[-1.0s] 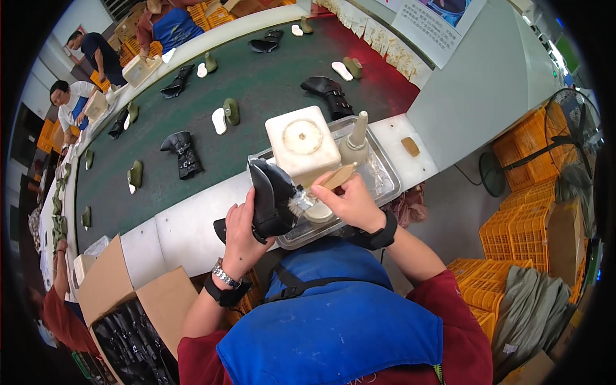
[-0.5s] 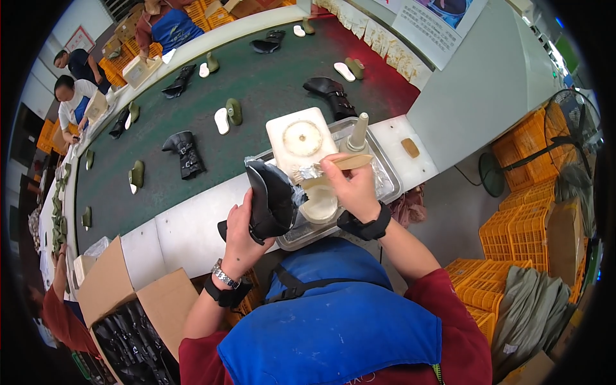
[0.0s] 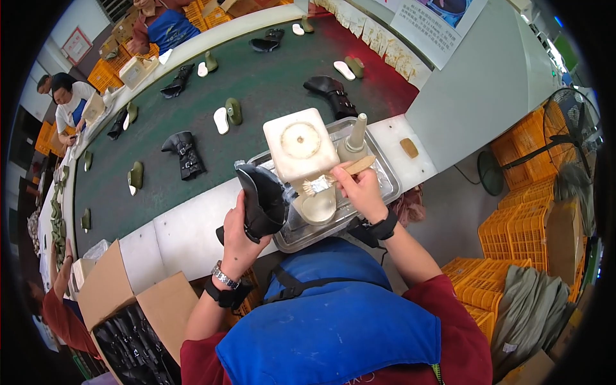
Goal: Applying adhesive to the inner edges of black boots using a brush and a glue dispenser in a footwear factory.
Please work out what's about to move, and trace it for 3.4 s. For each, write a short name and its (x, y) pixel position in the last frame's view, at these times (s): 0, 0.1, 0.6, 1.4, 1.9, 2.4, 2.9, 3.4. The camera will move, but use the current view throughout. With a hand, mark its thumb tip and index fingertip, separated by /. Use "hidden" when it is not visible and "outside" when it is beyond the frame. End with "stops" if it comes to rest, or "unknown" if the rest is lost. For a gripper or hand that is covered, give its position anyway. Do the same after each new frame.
black leather boot: (260, 203) (260, 204) (270, 197) (271, 195) (267, 197) (262, 193) (272, 233) (280, 245)
wooden-handled glue brush: (339, 175) (341, 184) (352, 189) (336, 181) (326, 197) (344, 167) (334, 136) (274, 192)
left hand: (268, 232)/(242, 191) (267, 231)/(241, 191) (274, 228)/(250, 186) (275, 225)/(251, 184) (262, 222)/(248, 186) (266, 222)/(243, 182) (240, 254)/(271, 218) (251, 259)/(283, 234)
right hand: (335, 172)/(332, 176) (335, 182)/(335, 187) (344, 189)/(348, 195) (329, 181)/(327, 179) (314, 208)/(314, 209) (339, 165)/(335, 165) (324, 141)/(317, 142) (269, 211)/(267, 204)

